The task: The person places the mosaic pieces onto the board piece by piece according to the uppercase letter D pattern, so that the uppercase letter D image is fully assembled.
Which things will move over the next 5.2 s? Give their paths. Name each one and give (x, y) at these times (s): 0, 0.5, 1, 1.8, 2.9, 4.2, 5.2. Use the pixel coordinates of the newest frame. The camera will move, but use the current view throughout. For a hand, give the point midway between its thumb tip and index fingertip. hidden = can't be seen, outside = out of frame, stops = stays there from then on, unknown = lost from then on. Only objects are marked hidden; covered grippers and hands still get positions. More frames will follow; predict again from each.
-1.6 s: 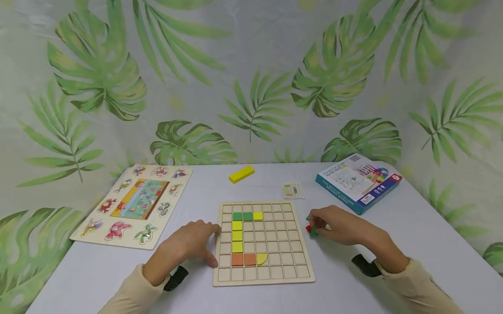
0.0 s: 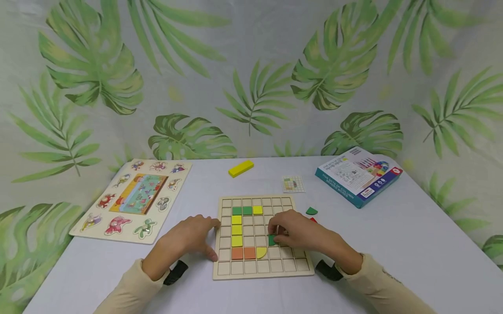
red square tile: (313, 222) (313, 222) (313, 222) (313, 222) (311, 219) (273, 229) (271, 230)
right hand: (275, 238) (274, 240) (277, 235) (313, 220) (313, 219) (275, 231) (274, 232)

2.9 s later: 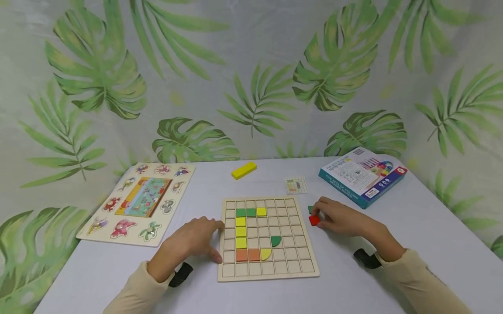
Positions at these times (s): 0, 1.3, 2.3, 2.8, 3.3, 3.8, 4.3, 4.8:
red square tile: (314, 220) (276, 231) stops
right hand: (317, 220) (279, 232) (277, 233) (284, 224) (306, 210) (311, 210) (314, 210) (312, 205)

